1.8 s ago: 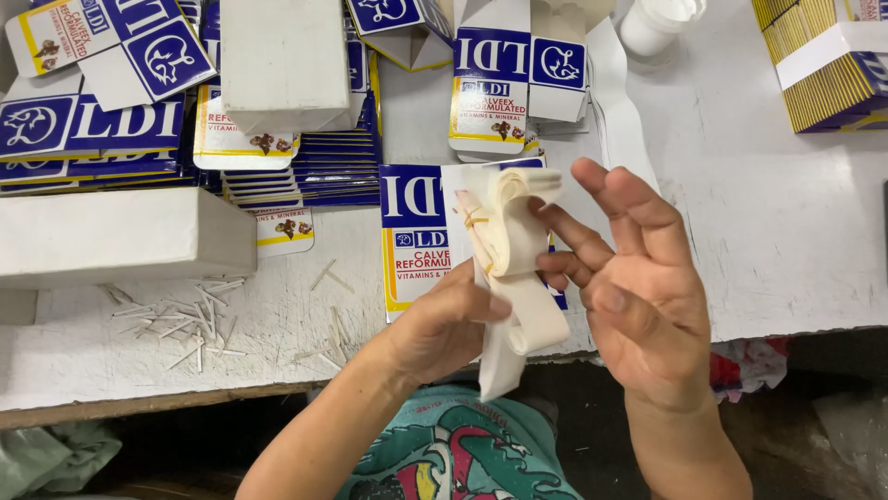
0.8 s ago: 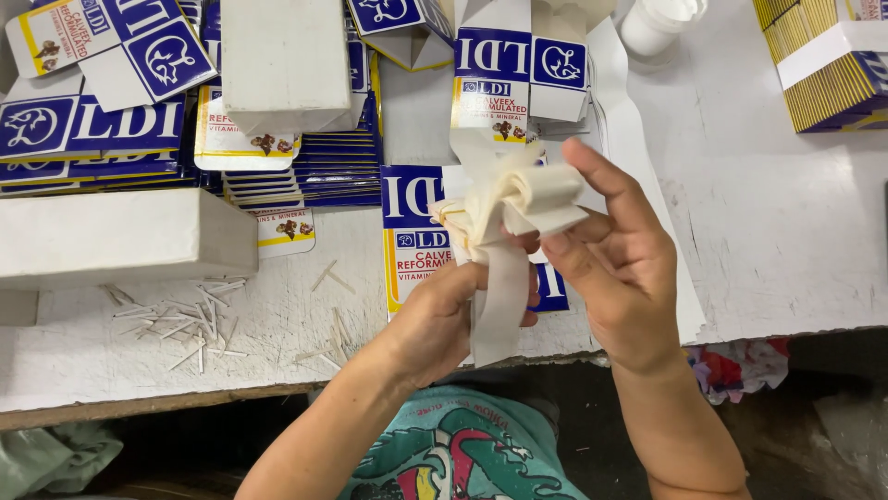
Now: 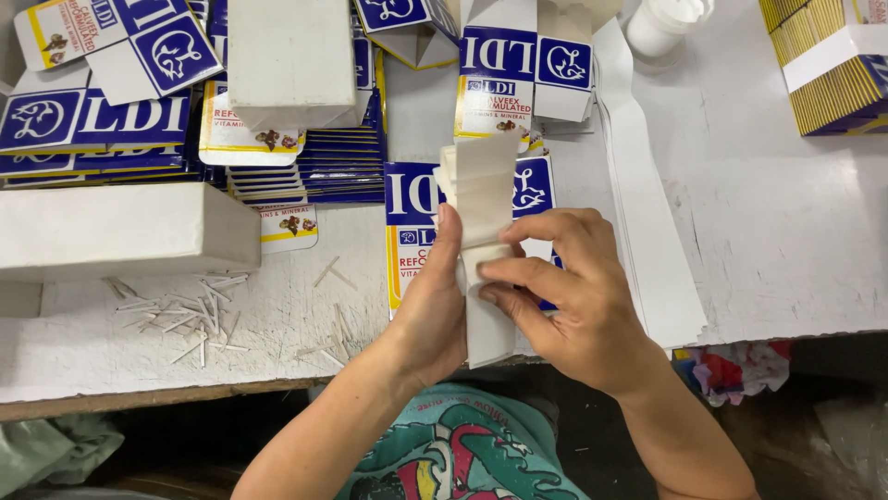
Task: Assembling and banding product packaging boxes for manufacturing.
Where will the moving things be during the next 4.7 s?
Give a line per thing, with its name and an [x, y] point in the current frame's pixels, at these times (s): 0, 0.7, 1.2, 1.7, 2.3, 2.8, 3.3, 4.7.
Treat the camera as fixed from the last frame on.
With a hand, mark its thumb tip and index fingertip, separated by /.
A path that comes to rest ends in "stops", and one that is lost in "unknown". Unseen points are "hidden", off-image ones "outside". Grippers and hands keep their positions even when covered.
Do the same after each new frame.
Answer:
banded stack of flat LDI cartons: [468, 236] [468, 236] [468, 236] [468, 236] [468, 236] [468, 236] [475, 246] [509, 298]
rubber-banded bundle of paper slips: [481, 233] [429, 41] [445, 86] [413, 110] stops
small white paper slip: hidden [580, 295] [522, 269] [484, 263] [473, 257] [484, 265] hidden hidden
left hand: [439, 212]/[521, 243] [457, 31]/[448, 70] [455, 168]/[442, 135] [472, 362]/[467, 301] [506, 367]/[482, 290] [520, 383]/[495, 307] [418, 233]/[405, 203] [417, 377]/[383, 195]
right hand: [487, 301]/[489, 271] [612, 277]/[618, 251] [538, 252]/[532, 190] [493, 251]/[480, 206] [511, 260]/[481, 227] [498, 247]/[470, 228] [517, 214]/[517, 186] [622, 383]/[641, 212]

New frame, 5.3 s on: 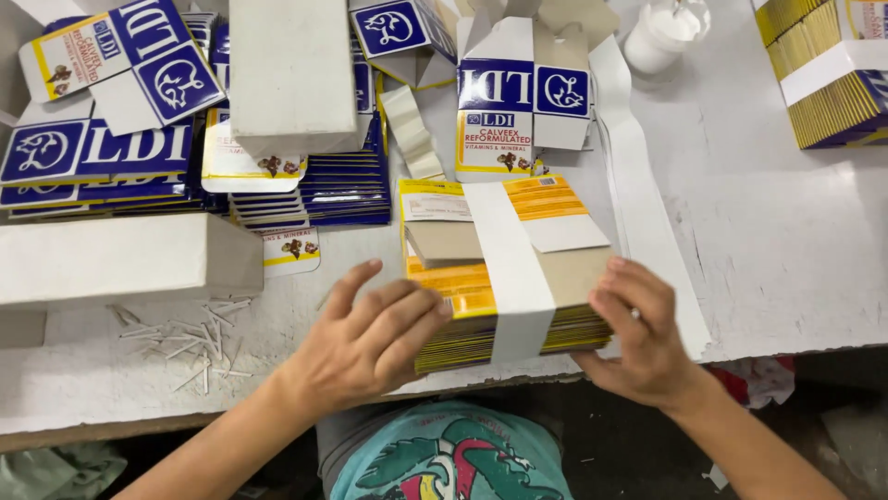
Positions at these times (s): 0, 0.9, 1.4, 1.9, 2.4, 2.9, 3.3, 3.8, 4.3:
banded stack of flat LDI cartons: [511, 272] [495, 301] stops
rubber-banded bundle of paper slips: [412, 133] [412, 133] [468, 127] [486, 161] [516, 222] [498, 230] [547, 229] [531, 228] [497, 200]
loose unfolded LDI carton: [516, 101] [516, 101] [539, 71] [534, 80] stops
left hand: [420, 363]/[439, 301] [407, 177]/[417, 143] [445, 151]/[451, 98] [511, 105]/[498, 95] [510, 145]/[509, 156] [495, 172]/[504, 174] [489, 191]/[498, 172] [514, 253]/[506, 176] [483, 205]/[496, 194]
right hand: [558, 344]/[590, 293] [605, 348]/[642, 324] [703, 318]/[715, 304] [559, 282]/[595, 216] [502, 237]/[516, 193] [528, 300]/[504, 208] [549, 221]/[563, 186] [551, 230]/[551, 211] [486, 287]/[540, 181]

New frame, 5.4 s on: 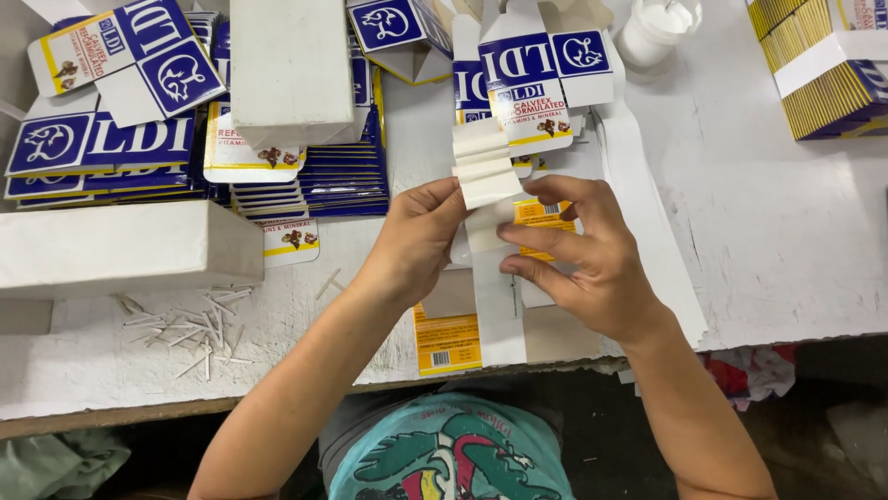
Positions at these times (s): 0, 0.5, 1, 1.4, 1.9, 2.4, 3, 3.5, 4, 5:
banded stack of flat LDI cartons: [499, 287] [499, 287] [499, 287] [499, 287] [502, 273] [499, 277] [496, 282] [522, 327] [525, 248] [513, 270]
rubber-banded bundle of paper slips: [486, 187] [482, 201] [473, 147] [449, 135] [423, 180] stops
small white paper slip: hidden hidden [566, 418] [585, 278] [584, 186] [572, 190] [581, 211] [602, 245] [645, 128] [552, 267]
left hand: [470, 182]/[495, 184] [468, 176]/[492, 187] [443, 111]/[462, 119] [441, 151]/[429, 71] [436, 236]/[393, 182] [409, 260]/[384, 242] [403, 300]/[399, 259] [403, 293]/[455, 294] [458, 251]/[416, 191] [447, 315]/[465, 228]
right hand: [503, 275]/[502, 235] [510, 284]/[512, 269] [582, 446]/[573, 440] [599, 270]/[607, 244] [601, 223]/[620, 174] [557, 232]/[575, 191] [588, 270]/[585, 214] [635, 271]/[608, 242] [636, 179]/[676, 133] [576, 255]/[573, 222]

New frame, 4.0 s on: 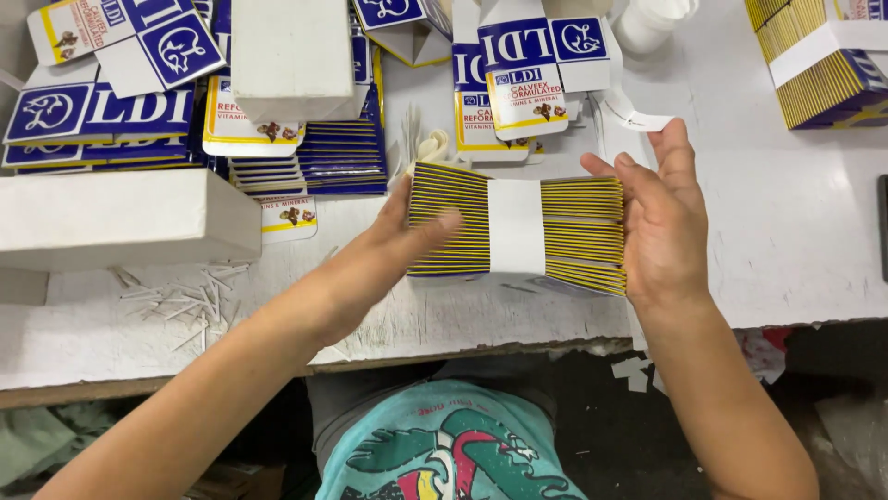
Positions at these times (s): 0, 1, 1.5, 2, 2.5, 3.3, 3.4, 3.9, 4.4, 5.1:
banded stack of flat LDI cartons: [516, 229] [504, 249] [502, 280] [499, 282] [503, 280] [501, 283] [500, 282] [507, 285] stops
small white paper slip: [635, 117] [538, 236] [497, 297] [487, 294] [487, 292] [486, 296] [487, 299] [506, 320] [499, 313] [507, 344]
left hand: [451, 229]/[411, 175] [438, 296]/[458, 209] [426, 344]/[461, 286] [426, 344]/[459, 288] [427, 344]/[461, 285] [430, 363]/[481, 268] [433, 357]/[482, 275] [443, 353]/[485, 300] [440, 359]/[485, 303] [456, 354]/[487, 319]
right hand: [626, 165]/[665, 123] [566, 236]/[564, 204] [520, 325]/[540, 282] [513, 332]/[532, 284] [511, 324]/[526, 282] [506, 327]/[531, 287] [508, 331]/[533, 290] [530, 353]/[556, 309] [510, 351]/[544, 309] [523, 364]/[541, 293]

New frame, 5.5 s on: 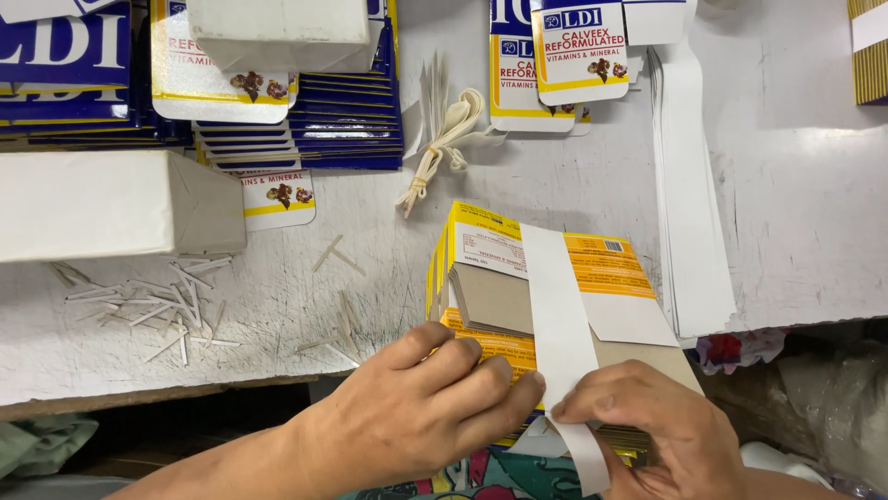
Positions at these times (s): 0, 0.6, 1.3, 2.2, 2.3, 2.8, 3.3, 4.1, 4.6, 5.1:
banded stack of flat LDI cartons: [558, 328] [554, 321] [554, 321] [558, 322] [564, 326] [600, 266] [599, 250] [561, 249] [568, 310] [569, 364]
small white paper slip: [580, 447] [571, 406] [559, 367] [576, 339] [574, 349] [644, 230] [644, 230] [586, 225] [596, 291] [610, 400]
left hand: [489, 407]/[533, 379] [489, 405]/[529, 381] [487, 399]/[525, 370] [479, 393]/[523, 363] [475, 397]/[524, 367] [517, 332]/[593, 258] [525, 326]/[606, 232] [450, 316]/[442, 198] [462, 356]/[452, 256] [452, 321]/[435, 284]
right hand: [571, 452]/[601, 393] [571, 417]/[596, 349] [550, 392]/[541, 325] [542, 351]/[551, 256] [545, 332]/[561, 245] [686, 411]/[746, 259] [594, 328]/[644, 203] [633, 331]/[643, 177] [650, 385]/[644, 256] [658, 431]/[695, 401]

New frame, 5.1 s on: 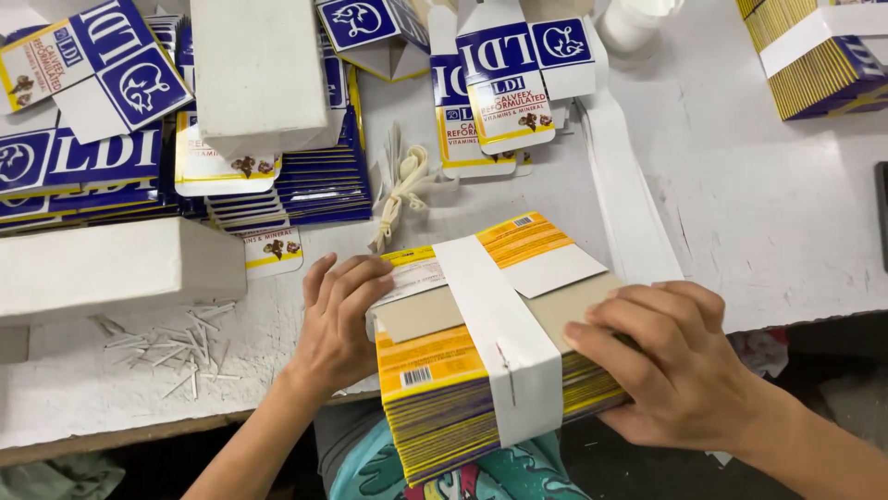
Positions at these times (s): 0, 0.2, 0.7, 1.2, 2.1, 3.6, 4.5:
banded stack of flat LDI cartons: [499, 333] [506, 334] [513, 302] [527, 298] [811, 175] [856, 133] [843, 137]
small white paper slip: [508, 340] [515, 351] [515, 273] [533, 266] hidden hidden hidden
left hand: [414, 318]/[384, 280] [410, 310]/[381, 285] [435, 341]/[420, 270] [438, 349]/[428, 267] [757, 167]/[692, 167] [854, 182]/[765, 162] [801, 197]/[763, 146]
right hand: [586, 385]/[578, 335] [592, 384]/[595, 370] [591, 351]/[555, 227] [584, 350]/[569, 238] [877, 215]/[846, 215] outside outside

